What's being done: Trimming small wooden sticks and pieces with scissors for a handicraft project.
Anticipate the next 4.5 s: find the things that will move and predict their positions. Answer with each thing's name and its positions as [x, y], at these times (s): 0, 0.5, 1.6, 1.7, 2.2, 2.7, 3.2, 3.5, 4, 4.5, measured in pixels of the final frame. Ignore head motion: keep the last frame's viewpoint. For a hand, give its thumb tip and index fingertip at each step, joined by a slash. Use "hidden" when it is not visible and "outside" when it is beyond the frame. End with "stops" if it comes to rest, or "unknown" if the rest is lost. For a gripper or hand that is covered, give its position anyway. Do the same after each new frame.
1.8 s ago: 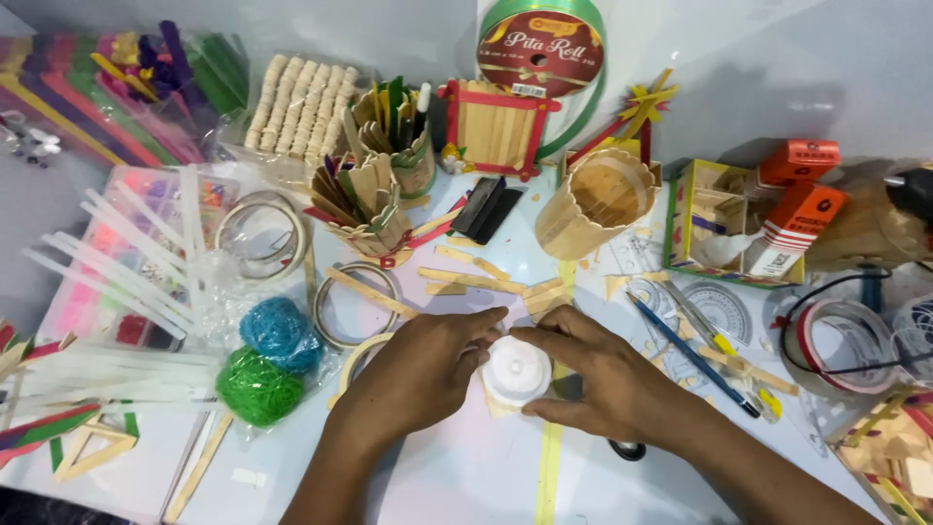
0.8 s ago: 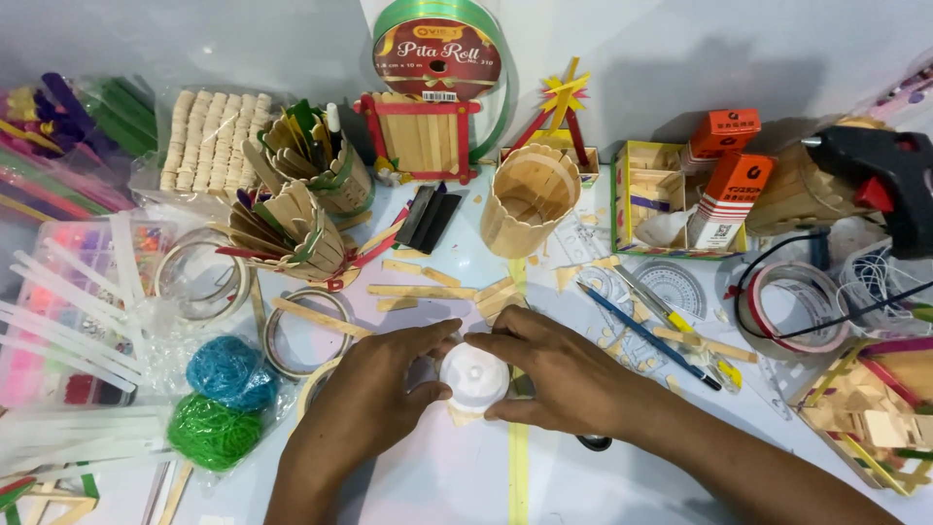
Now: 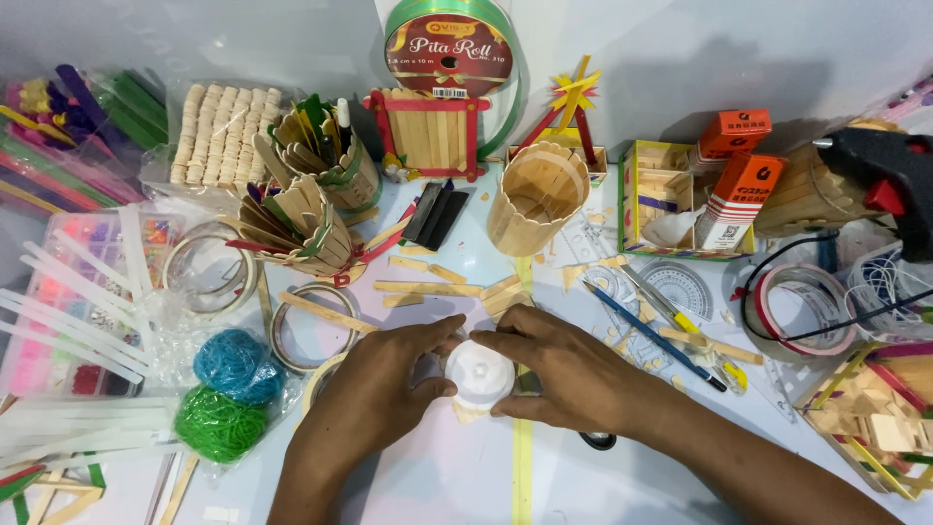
left hand: [452, 389]/[464, 313] [437, 366]/[465, 314] [426, 375]/[460, 331] [428, 377]/[458, 323] [435, 383]/[461, 328] [479, 421]/[492, 342] [478, 421]/[486, 345] [474, 415]/[492, 339] [467, 413]/[466, 382] [471, 414]/[469, 379]
right hand: [495, 414]/[471, 337] [495, 413]/[470, 336] [494, 415]/[465, 341] [495, 413]/[465, 340] [497, 412]/[467, 342] [489, 414]/[464, 346] [499, 415]/[465, 344] [501, 418]/[472, 342] [600, 335]/[577, 281] [636, 336]/[608, 304]

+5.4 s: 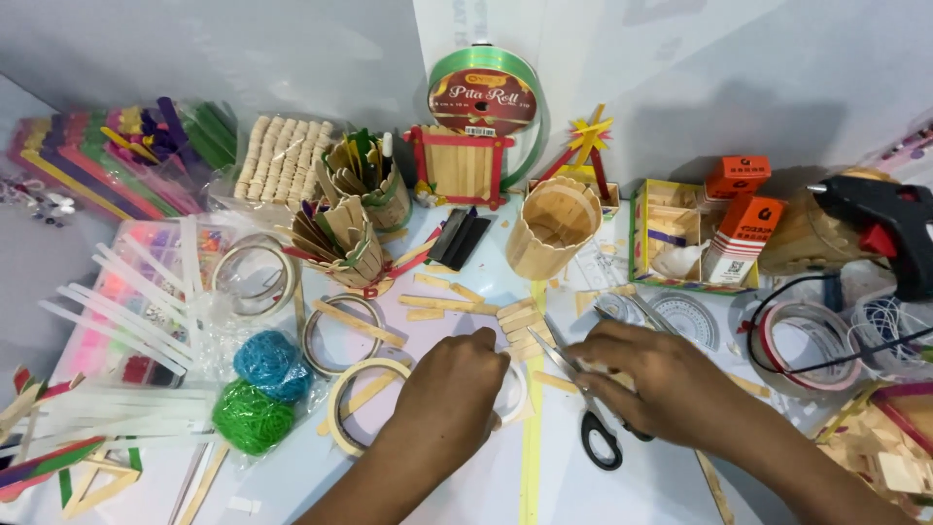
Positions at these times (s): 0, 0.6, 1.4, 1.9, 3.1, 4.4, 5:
blue pencil: [632, 339] [628, 334] [572, 512] outside outside [606, 488] [568, 519]
left hand: [469, 408]/[479, 392] [466, 406]/[479, 392] [493, 399]/[526, 384] [484, 401]/[514, 395] [479, 402]/[513, 395] [479, 413]/[512, 388] [474, 406]/[509, 395]
right hand: [579, 379]/[564, 354] [628, 350]/[644, 350] [559, 491]/[541, 502] [455, 472]/[461, 506] [477, 468]/[465, 489] [544, 460]/[517, 435] [535, 514]/[511, 488]

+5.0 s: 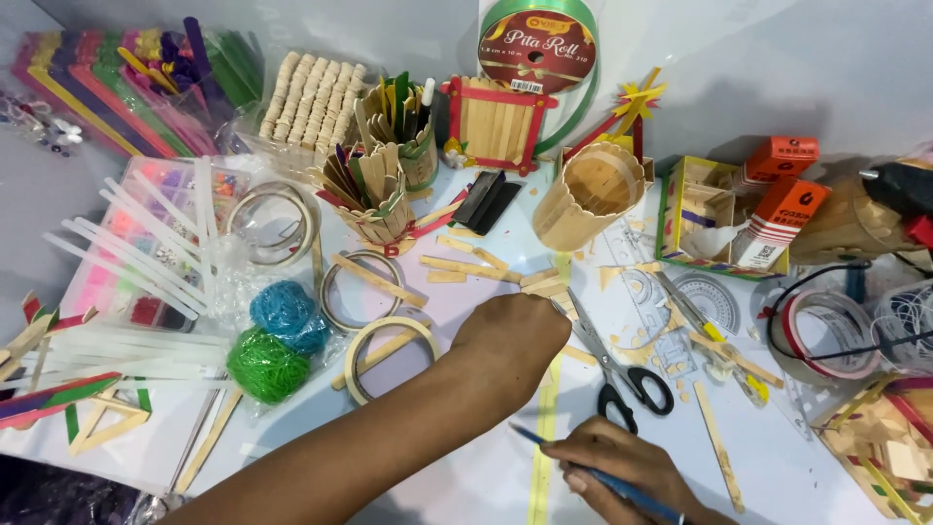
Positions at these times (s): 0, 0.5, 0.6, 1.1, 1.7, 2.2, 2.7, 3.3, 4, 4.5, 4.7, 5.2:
blue pencil: [605, 478] [549, 498] [549, 497] [568, 490] [583, 473] [568, 498] [568, 497] [633, 412] [622, 303] [602, 284] [588, 279] [573, 265]
right hand: [567, 473]/[542, 447] [508, 452]/[494, 417] [506, 450]/[492, 415] [526, 458]/[513, 423] [549, 455]/[532, 426] [525, 458]/[515, 428] [524, 465]/[517, 434] [582, 407]/[566, 397] [591, 315]/[586, 334] [572, 300]/[570, 312] [564, 297]/[577, 314] [552, 284]/[553, 291]

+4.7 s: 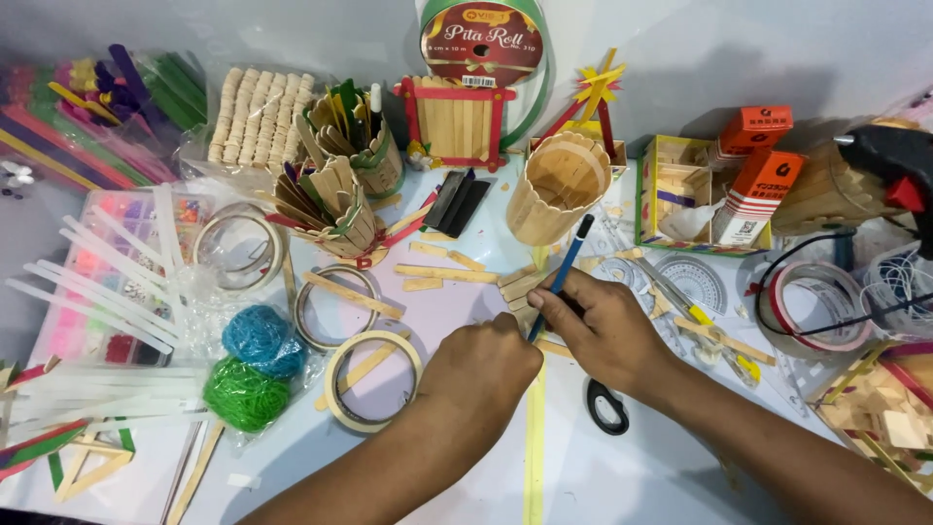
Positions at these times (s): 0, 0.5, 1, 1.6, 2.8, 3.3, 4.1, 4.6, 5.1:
blue pencil: [561, 277] [543, 264] [499, 256] [422, 258] [470, 262] [554, 259] [521, 252] [426, 271] [367, 335]
left hand: [483, 371]/[506, 361] [487, 382]/[508, 353] [508, 381]/[520, 369] [540, 397]/[551, 387] [530, 393]/[533, 377] [504, 383]/[513, 346] [503, 374]/[513, 342] [499, 385]/[496, 371] [520, 406]/[519, 405]
right hand: [538, 298]/[553, 314] [523, 286]/[526, 293] [482, 277]/[495, 290] [408, 291]/[427, 304] [453, 288]/[461, 295] [533, 278]/[535, 292] [505, 270]/[525, 285] [429, 299]/[468, 296] [388, 350]/[405, 331]

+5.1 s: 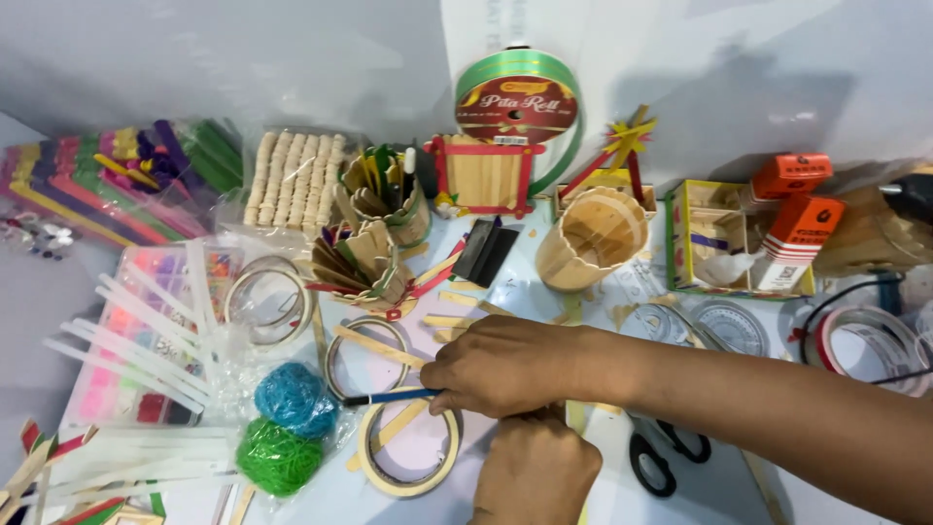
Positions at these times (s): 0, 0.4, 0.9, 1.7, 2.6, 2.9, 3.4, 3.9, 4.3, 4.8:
blue pencil: [411, 395] [398, 426] [403, 388] [442, 345] [478, 320] [482, 319] [465, 342] [490, 318] [527, 308] [533, 301]
round white plastic lid: hidden hidden hidden [538, 412] [542, 408] [543, 408] [542, 417] [559, 422] [552, 421] [544, 413]
left hand: [563, 461]/[561, 459] [558, 466]/[565, 464] [572, 464]/[576, 459] [614, 444]/[579, 400] [608, 439]/[573, 396] [611, 441]/[577, 398] [617, 448]/[589, 410] [598, 446]/[576, 405] [583, 477]/[573, 426] [562, 450]/[552, 403]
right hand: [434, 412]/[449, 389] [424, 437]/[445, 410] [410, 414]/[434, 390] [435, 373]/[457, 379] [466, 349]/[473, 349] [464, 348]/[466, 352] [453, 366]/[464, 372] [475, 346]/[485, 353] [505, 329]/[513, 339] [508, 323]/[512, 330]

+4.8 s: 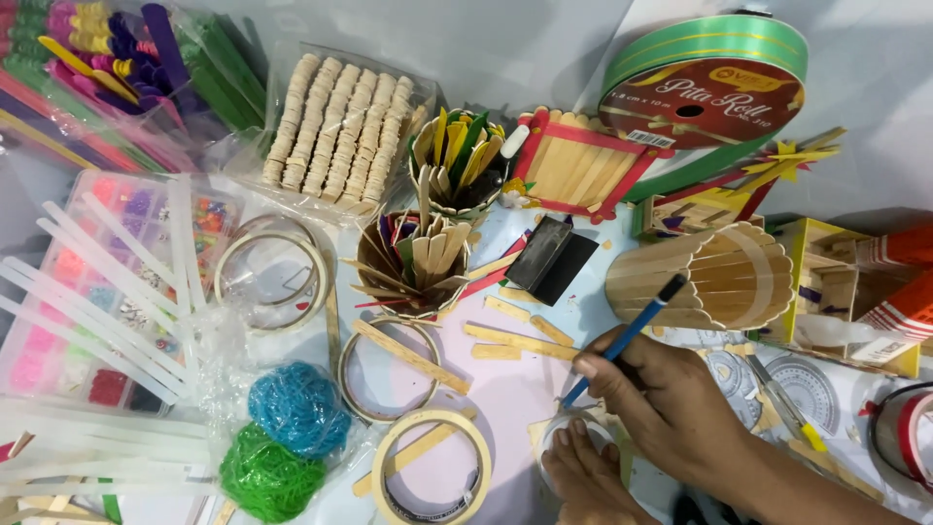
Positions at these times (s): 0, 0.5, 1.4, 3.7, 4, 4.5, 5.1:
blue pencil: [621, 343] [666, 358] [657, 473] [633, 465] [626, 443] [619, 436] [717, 463]
round white plastic lid: [577, 446] [582, 449] hidden [568, 445] [589, 456] [604, 491] hidden
left hand: [595, 493]/[588, 437] [637, 482]/[611, 438] [552, 490]/[579, 498] [595, 461]/[585, 450] [579, 443]/[590, 421] [556, 501]/[590, 469] [576, 485]/[596, 496]
right hand: [587, 366]/[585, 370] [625, 384]/[614, 386] [657, 504]/[642, 476] [609, 446]/[613, 426] [610, 463]/[620, 455] [617, 473]/[642, 469] [703, 492]/[704, 488]

